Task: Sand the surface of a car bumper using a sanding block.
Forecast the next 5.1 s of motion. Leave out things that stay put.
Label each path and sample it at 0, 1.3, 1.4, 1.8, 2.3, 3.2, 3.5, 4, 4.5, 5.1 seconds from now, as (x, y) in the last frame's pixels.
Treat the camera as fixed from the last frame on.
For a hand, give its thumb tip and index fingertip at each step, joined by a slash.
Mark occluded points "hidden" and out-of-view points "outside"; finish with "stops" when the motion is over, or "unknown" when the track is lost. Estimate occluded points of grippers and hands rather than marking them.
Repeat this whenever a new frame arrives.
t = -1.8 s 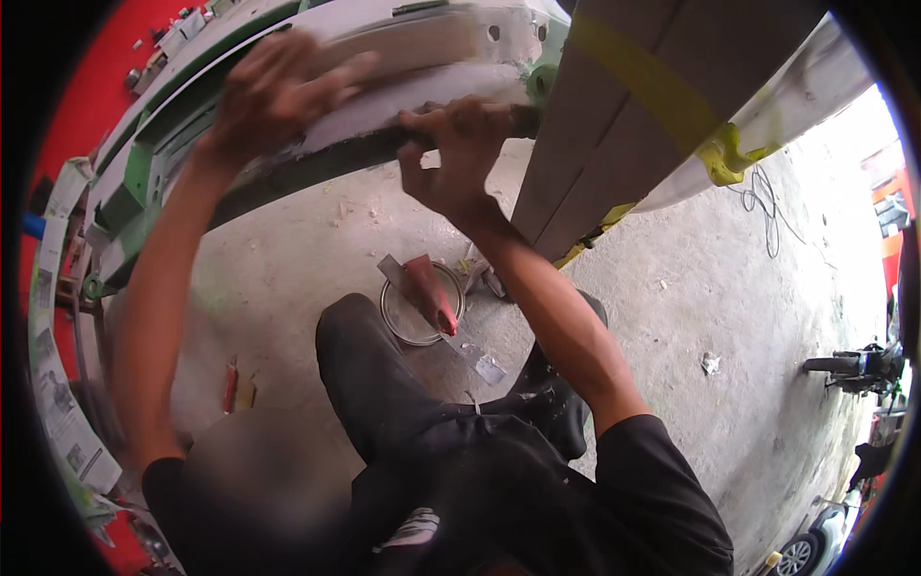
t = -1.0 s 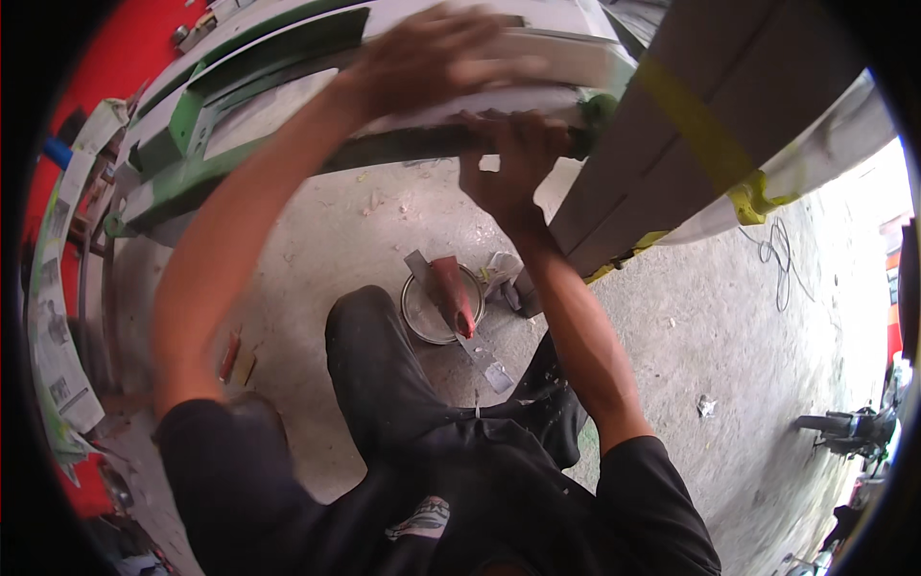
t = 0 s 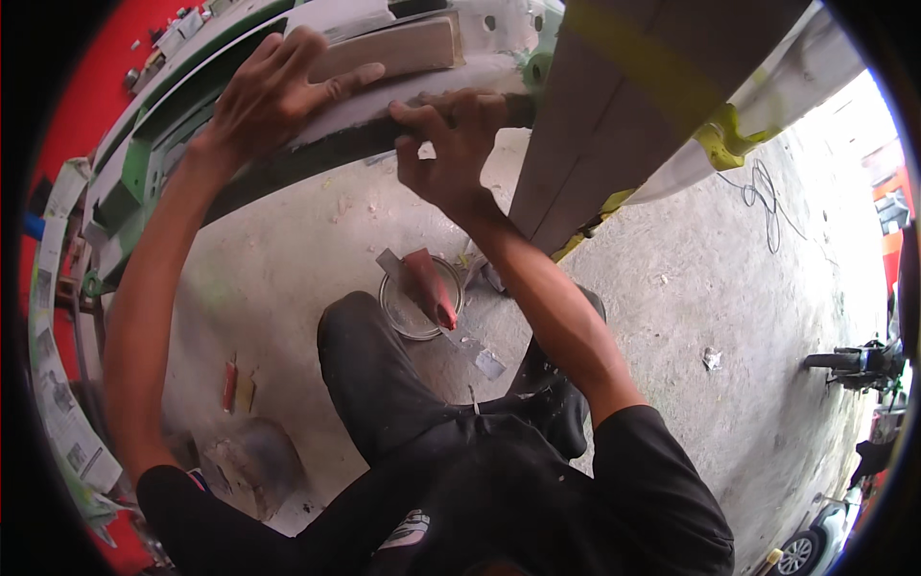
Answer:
long wooden sanding block: (360, 58) (379, 75) (403, 71) (397, 74) (333, 93) (411, 69) (311, 99) (387, 88) (405, 83) (336, 121)
left hand: (355, 82)/(414, 57) (417, 93)/(444, 56) (435, 92)/(457, 54) (427, 87)/(454, 57) (388, 98)/(415, 70) (424, 79)/(474, 54) (353, 98)/(385, 69) (377, 102)/(433, 71) (412, 93)/(470, 70) (364, 119)/(436, 84)
right hand: (404, 132)/(397, 109) (644, 177)/(677, 160) (664, 146)/(713, 127) (642, 147)/(709, 141) (633, 155)/(696, 147) (633, 166)/(691, 152) (619, 172)/(682, 155) (612, 160)/(677, 158) (618, 157)/(674, 157) (614, 161)/(669, 166)

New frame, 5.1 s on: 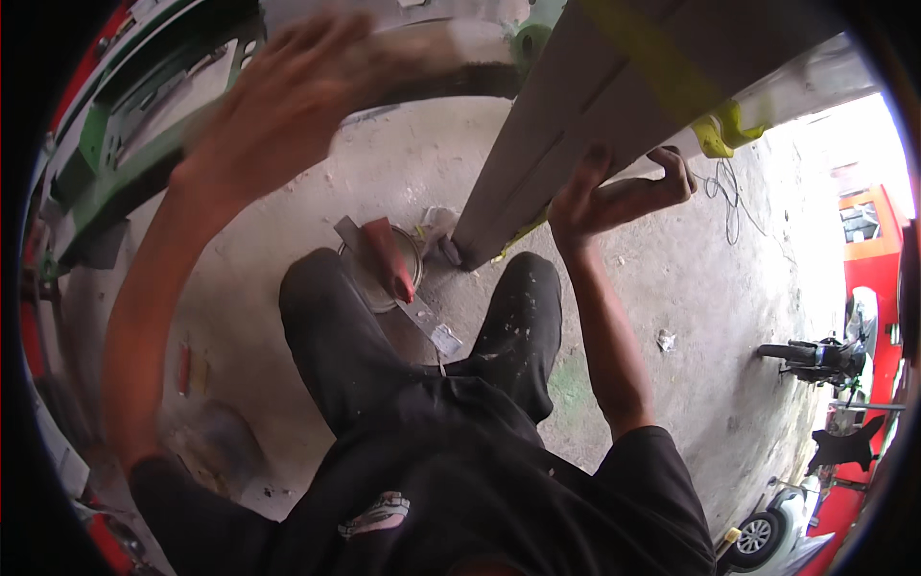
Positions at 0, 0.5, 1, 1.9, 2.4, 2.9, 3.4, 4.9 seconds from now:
long wooden sanding block: (317, 79) (387, 49) (388, 46) (297, 129) (274, 134) (304, 127) (83, 239) (273, 143)
left hand: (346, 79)/(425, 49) (408, 58)/(462, 35) (430, 63)/(467, 35) (308, 138)/(322, 121) (299, 143)/(312, 110) (325, 135)/(362, 113) (102, 220)/(73, 218) (274, 155)/(248, 140)
right hand: (596, 142)/(649, 153) (595, 141)/(647, 153) (593, 138)/(645, 153) (579, 132)/(640, 148) (571, 132)/(634, 149) (571, 130)/(631, 142) (629, 132)/(667, 143) (653, 133)/(686, 151)

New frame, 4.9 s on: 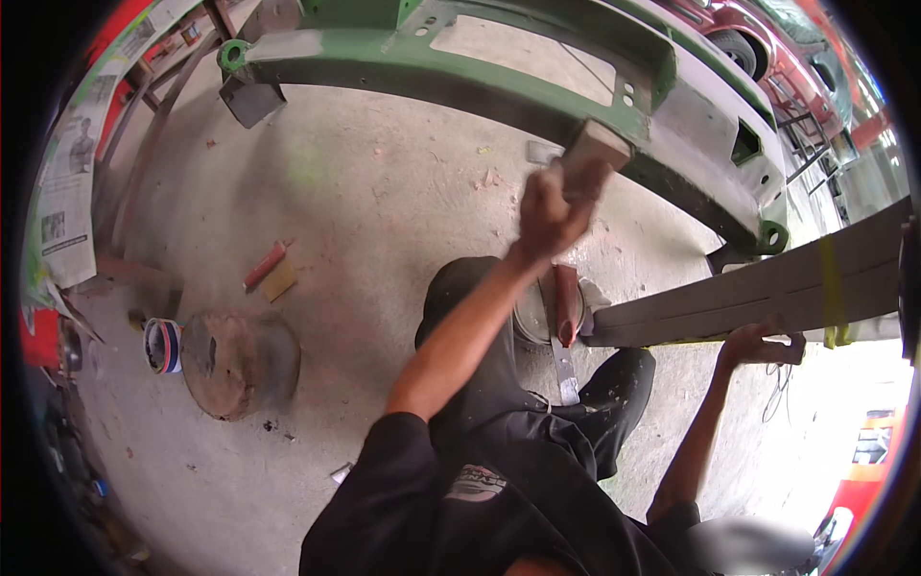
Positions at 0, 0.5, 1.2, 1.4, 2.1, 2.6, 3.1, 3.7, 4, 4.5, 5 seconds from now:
long wooden sanding block: (584, 170) (633, 198) (442, 117) (568, 150) (452, 136) (476, 154) (454, 143) (644, 210) (442, 147) (599, 136) (677, 162)
left hand: (579, 179)/(564, 151) (613, 191)/(596, 165) (460, 105)/(446, 83) (566, 152)/(595, 103) (494, 104)/(510, 63) (500, 115)/(541, 74) (479, 117)/(496, 68) (642, 202)/(671, 160) (448, 120)/(483, 56) (611, 153)/(657, 151) (684, 180)/(710, 184)
right hand: (781, 313)/(790, 331) (772, 305)/(781, 323) (769, 309)/(779, 333) (765, 300)/(776, 326) (747, 292)/(772, 322) (749, 293)/(770, 323) (755, 297)/(766, 318) (750, 290)/(765, 316) (755, 302)/(769, 329) (740, 293)/(763, 321) (741, 295)/(763, 322)

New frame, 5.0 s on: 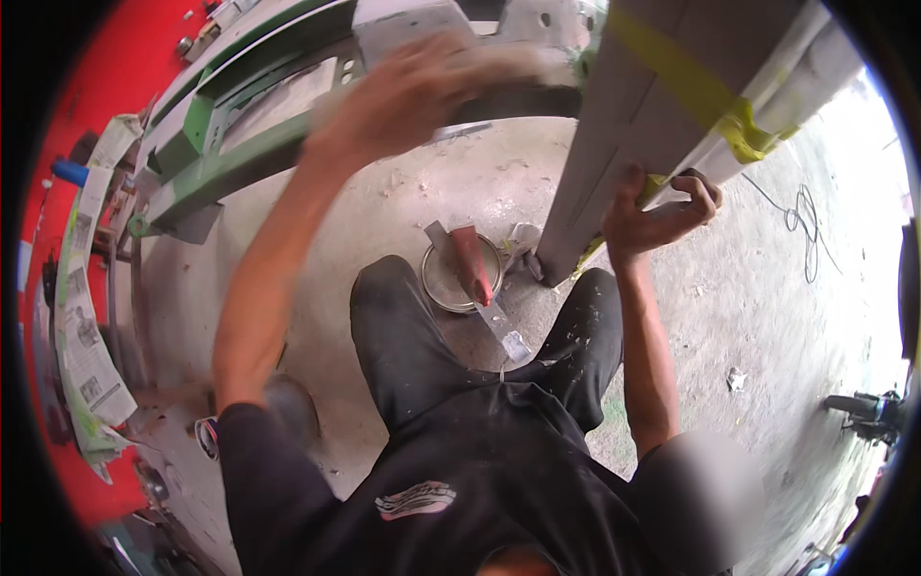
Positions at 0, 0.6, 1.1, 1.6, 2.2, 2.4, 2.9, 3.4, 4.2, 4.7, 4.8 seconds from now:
long wooden sanding block: (432, 79) (463, 49) (447, 45) (439, 47) (411, 62) (393, 79) (385, 95) (394, 64) (429, 53) (388, 65) (338, 80)
left hand: (457, 88)/(491, 69) (539, 74)/(540, 50) (455, 71)/(455, 42) (425, 64)/(439, 29) (383, 77)/(402, 36) (363, 97)/(384, 58) (360, 117)/(382, 79) (379, 95)/(395, 62) (409, 73)/(430, 34) (366, 92)/(378, 60) (335, 106)/(348, 70)
right hand: (630, 162)/(676, 179) (665, 152)/(710, 177) (497, 53)/(487, 16) (447, 68)/(456, 27) (416, 79)/(425, 39) (391, 104)/(404, 62) (388, 119)/(401, 72) (408, 92)/(409, 53) (444, 72)/(444, 30) (399, 75)/(402, 39) (343, 95)/(357, 59)

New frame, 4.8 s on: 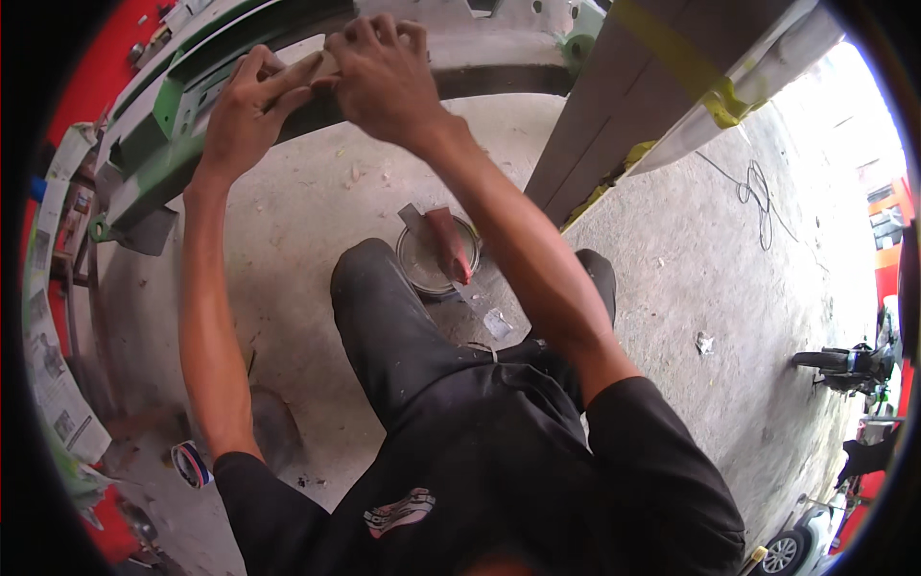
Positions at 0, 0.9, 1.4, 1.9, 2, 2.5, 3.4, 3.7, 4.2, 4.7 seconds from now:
long wooden sanding block: (319, 66) (338, 65) (329, 66) (335, 70) (390, 53) (387, 51) (402, 49) (325, 69) (337, 65) (360, 59)
left hand: (316, 91)/(331, 57) (332, 87)/(353, 52) (318, 94)/(331, 59) (319, 96)/(343, 58) (366, 76)/(396, 40) (363, 72)/(396, 36) (381, 68)/(411, 38) (317, 91)/(337, 58) (324, 94)/(339, 62) (333, 80)/(354, 53)
right hand: (323, 81)/(336, 47) (340, 77)/(351, 44) (333, 78)/(346, 49) (332, 85)/(347, 59) (385, 73)/(400, 48) (394, 65)/(403, 36) (419, 60)/(425, 25) (339, 80)/(345, 40) (361, 79)/(360, 43) (376, 70)/(383, 32)

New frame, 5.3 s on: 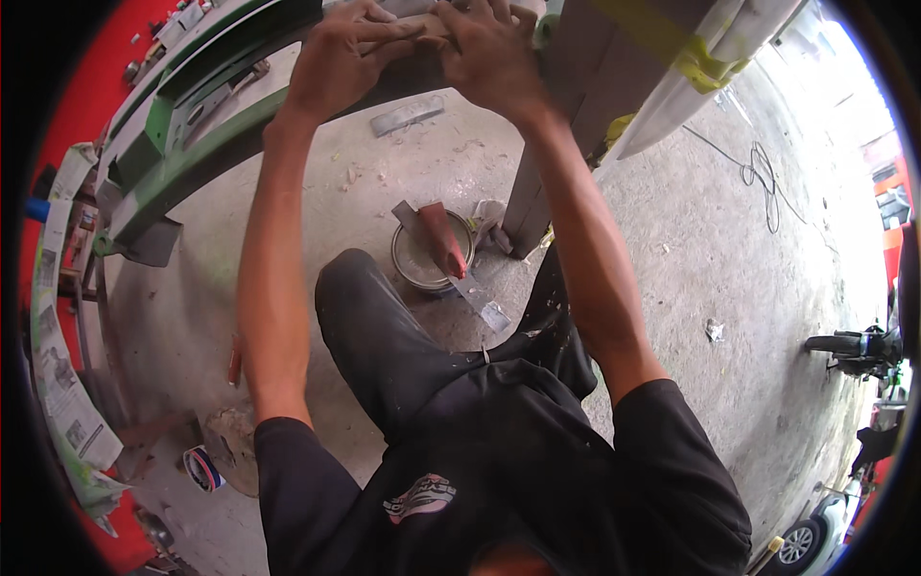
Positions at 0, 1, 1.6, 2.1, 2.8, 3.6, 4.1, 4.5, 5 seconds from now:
long wooden sanding block: (424, 27) (382, 42) (301, 70) (308, 77) (202, 86) (223, 82) (230, 254) (348, 491) (396, 484)
left hand: (399, 49)/(411, 28) (359, 56)/(371, 33) (290, 96)/(294, 74) (299, 102)/(302, 82) (199, 126)/(178, 100) (217, 114)/(186, 95) (233, 300)/(207, 273) (340, 485)/(342, 479) (409, 474)/(392, 480)
right hand: (428, 39)/(438, 7) (388, 55)/(399, 21) (307, 83)/(324, 53) (317, 90)/(327, 59) (598, 71)/(598, 50) (595, 178)/(576, 138) (392, 131)/(447, 102) (435, 156)/(444, 170) (719, 468)/(709, 479)

